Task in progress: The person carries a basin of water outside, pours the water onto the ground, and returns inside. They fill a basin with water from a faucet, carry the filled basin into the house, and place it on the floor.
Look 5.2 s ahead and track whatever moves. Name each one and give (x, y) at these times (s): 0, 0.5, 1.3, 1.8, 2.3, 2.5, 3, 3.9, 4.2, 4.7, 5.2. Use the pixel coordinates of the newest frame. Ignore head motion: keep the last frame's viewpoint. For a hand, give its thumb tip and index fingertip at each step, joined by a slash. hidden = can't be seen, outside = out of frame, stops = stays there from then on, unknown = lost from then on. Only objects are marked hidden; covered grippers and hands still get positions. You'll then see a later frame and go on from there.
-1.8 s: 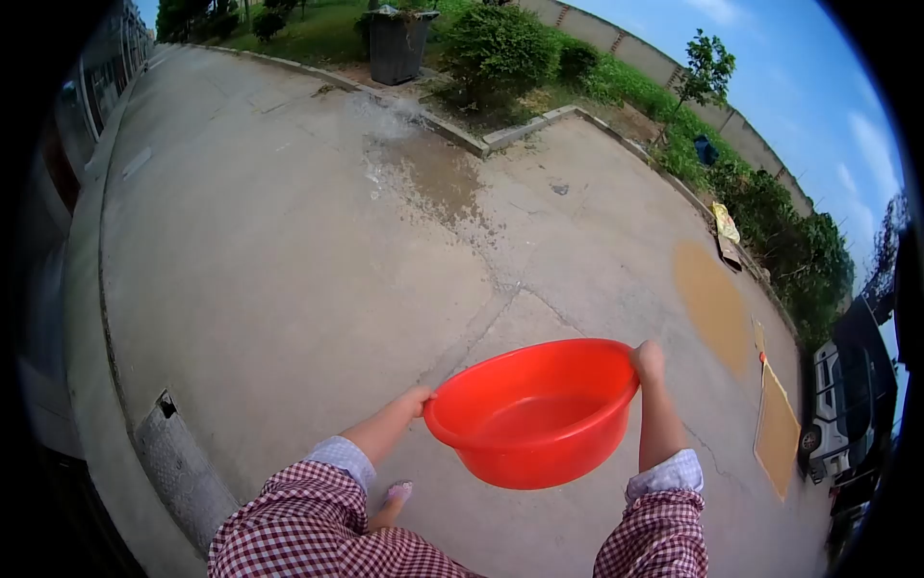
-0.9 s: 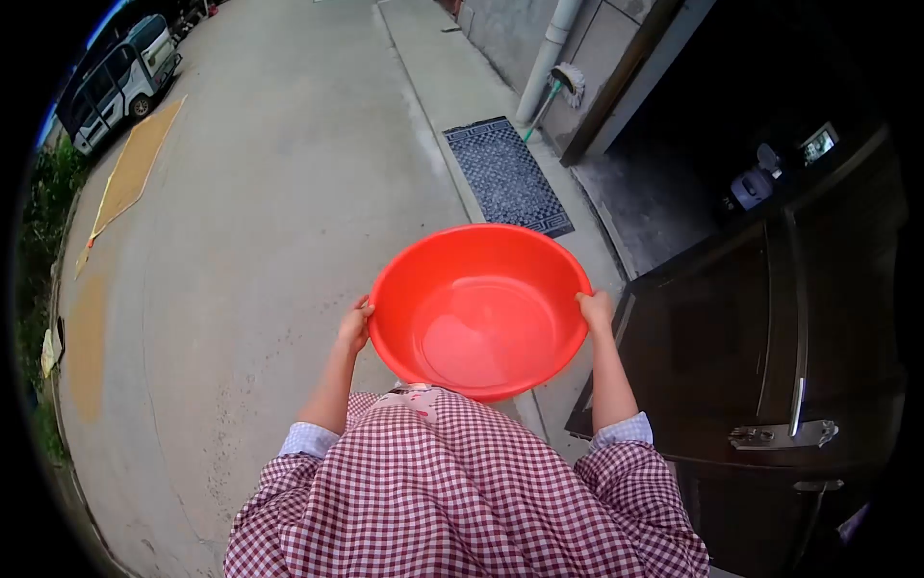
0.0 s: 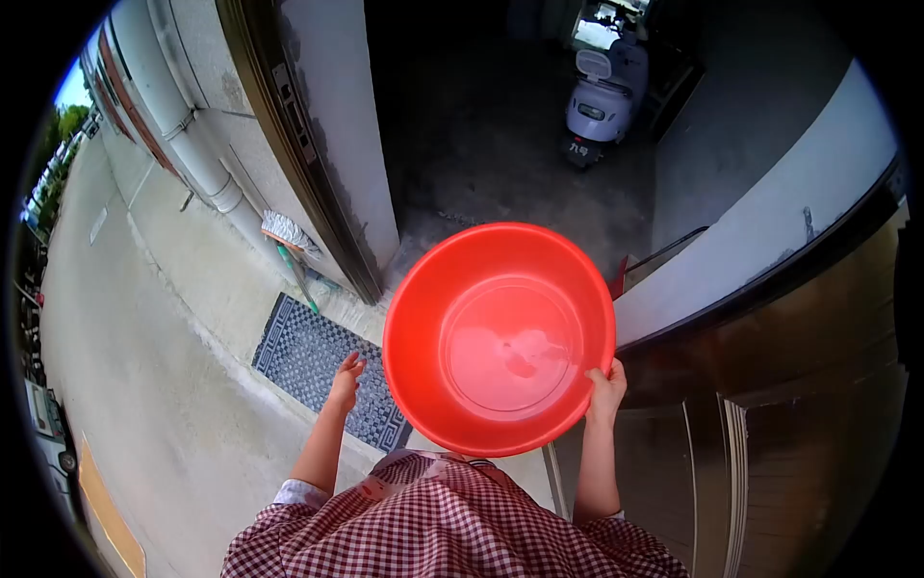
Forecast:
red plastic basin: (500, 340) (535, 129) (472, 27) outside outside outside (253, 10) (241, 34) outside outside hidden
left hand: (362, 363)/(357, 352) (328, 298)/(331, 302) (398, 92)/(411, 103) (357, 12)/(362, 19) (300, 6)/(300, 6) (274, 7)/(274, 9) (241, 42)/(241, 43) (241, 44)/(235, 48) (274, 16)/(268, 16) (379, 4)/(382, 6) outside
right hand: (591, 370)/(599, 359) (594, 161)/(603, 158) (515, 32)/(519, 32) outside (349, 4)/(347, 7) (309, 7)/(306, 12) (263, 31)/(261, 33) (248, 48)/(247, 51) (293, 19)/(291, 20) (398, 1)/(401, 5) outside

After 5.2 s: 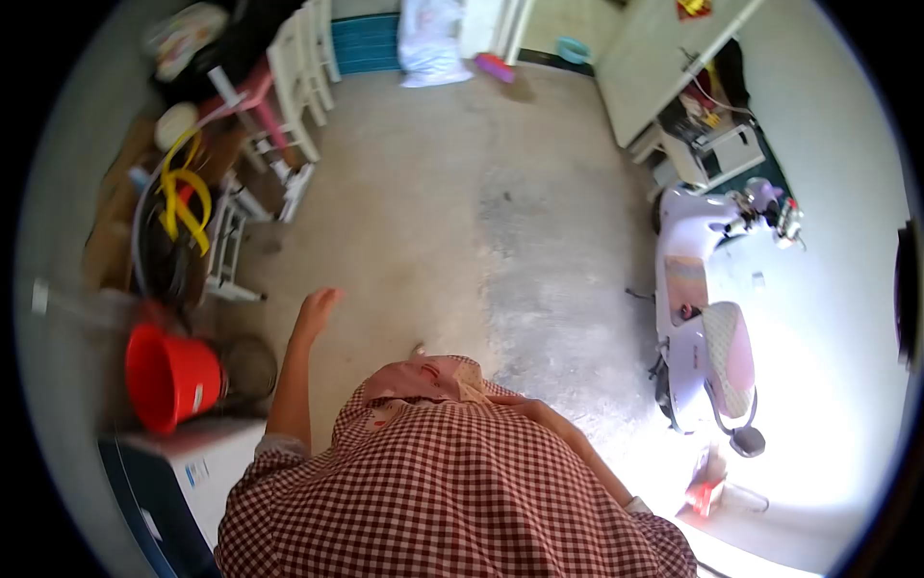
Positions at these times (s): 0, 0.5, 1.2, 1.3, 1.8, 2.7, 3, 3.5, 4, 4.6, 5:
light blue plastic basin: (573, 51) (573, 51) (573, 51) (573, 51) (573, 51) (573, 51) (571, 49) (575, 38) (595, 22) (634, 37) (662, 71)
left hand: (338, 293)/(341, 297) (480, 183)/(475, 188) (467, 68)/(469, 71) (504, 34)/(503, 38) (534, 30)/(531, 32) (555, 30)/(553, 33) (557, 39)/(554, 41) (561, 24)/(559, 26) (583, 5)/(582, 9) (635, 21)/(634, 28) (684, 65)/(686, 74)
right hand: (503, 422)/(491, 410) (624, 307)/(621, 314) (612, 111)/(613, 116) (623, 119)/(623, 123) (637, 70)/(637, 75) (594, 44)/(593, 47) (591, 51)/(589, 55) (596, 44)/(594, 48) (617, 32)/(615, 35) (645, 38)/(642, 40) (648, 61)/(646, 66)

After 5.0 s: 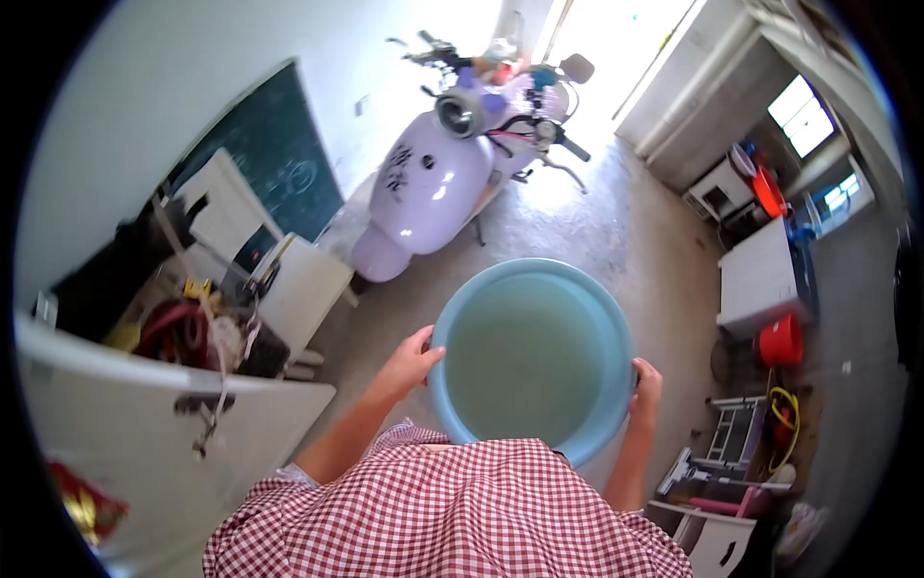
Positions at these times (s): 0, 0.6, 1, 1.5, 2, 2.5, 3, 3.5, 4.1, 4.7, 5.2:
light blue plastic basin: (531, 363) (670, 206) (686, 155) (673, 112) (655, 71) (638, 43) (624, 25) (612, 15) (598, 11) (596, 9) (577, 7)
left hand: (443, 351)/(443, 332) (638, 155)/(633, 159) (662, 113)/(657, 117) (659, 95)/(652, 96) (641, 53)/(635, 54) (627, 31)/(623, 32) (611, 11)/(609, 13) (599, 3)/(598, 5) (587, 1)/(586, 3) (586, 0)/(585, 2) (586, 13)/(587, 15)
right hand: (636, 361)/(632, 358) (725, 223)/(722, 225) (728, 172)/(725, 174) (696, 112)/(693, 113) (678, 76)/(676, 77) (654, 44)/(652, 45) (643, 31)/(642, 32) (628, 20)/(627, 21) (615, 15)/(613, 15) (611, 14)/(609, 14) (595, 17)/(595, 19)

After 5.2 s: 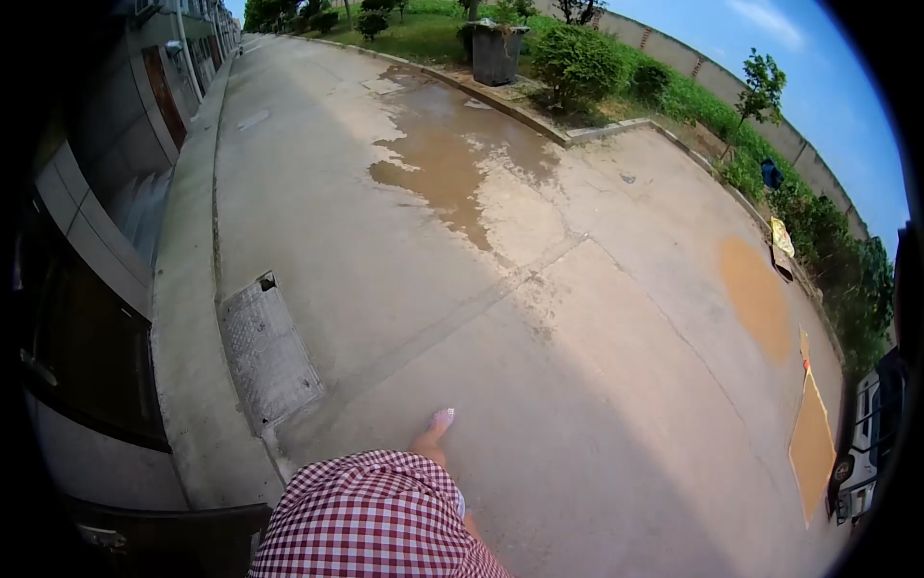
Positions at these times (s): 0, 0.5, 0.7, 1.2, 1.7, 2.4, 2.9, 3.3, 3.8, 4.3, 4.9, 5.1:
light blue plastic basin: (532, 486) (544, 327) (544, 233) (625, 276) (513, 577) (549, 321) outside outside hidden hidden hidden hidden
left hand: outside/(529, 575) (490, 325)/(494, 327) (493, 213)/(496, 214) (582, 228)/(593, 220) (485, 549)/(487, 556) (484, 322)/(495, 326) (536, 552)/(567, 552) outside outside unknown
right hand: (588, 573)/(587, 572) (604, 311)/(609, 317) (600, 216)/(603, 218) (686, 335)/(682, 337) outside (617, 263)/(620, 271) outside outside unknown

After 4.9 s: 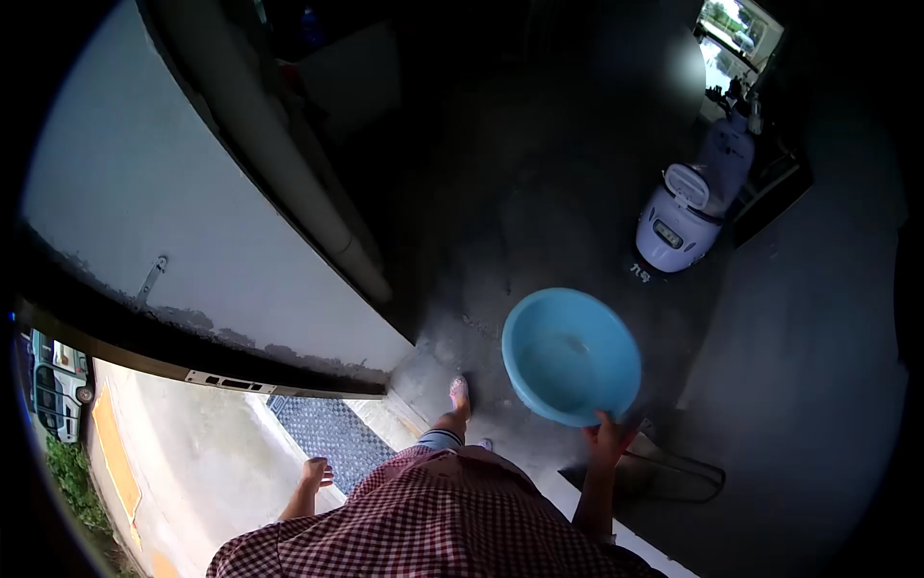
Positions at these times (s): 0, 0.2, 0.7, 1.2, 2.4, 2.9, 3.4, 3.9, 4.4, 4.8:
light blue plastic basin: (572, 357) (554, 285) (523, 143) (409, 53) (268, 57) (266, 57) (262, 61) (262, 85) stops
sliding window panel: hidden hidden hidden hidden (129, 98) (129, 98) (129, 98) (129, 98) (139, 84) (195, 20)
left hand: (327, 461)/(331, 459) (351, 426)/(354, 427) (438, 168)/(441, 173) (379, 67)/(380, 72) (261, 65)/(261, 67) (261, 62)/(261, 64) (264, 56)/(263, 59) (172, 78)/(165, 82) (151, 87)/(142, 92) (197, 62)/(190, 61)
right hand: (597, 413)/(599, 412) (589, 335)/(587, 337) (564, 168)/(562, 176) (454, 56)/(454, 63) (370, 49)/(370, 52) (325, 41)/(325, 46) (286, 57)/(285, 63) (288, 62)/(289, 66) stops

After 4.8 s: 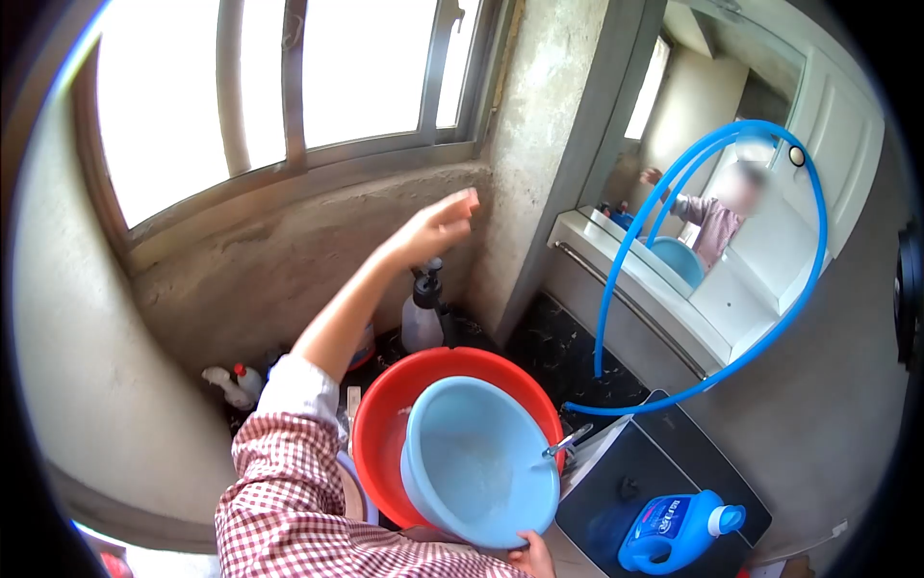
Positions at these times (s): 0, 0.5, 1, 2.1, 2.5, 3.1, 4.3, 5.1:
light blue plastic basin: (481, 462) (485, 461) (445, 496) hidden hidden hidden (68, 417) (68, 435)
left hand: (461, 231)/(469, 196) outside unknown
right hand: (522, 534)/(514, 533) (539, 503)/(530, 504) (521, 524)/(514, 524) unknown

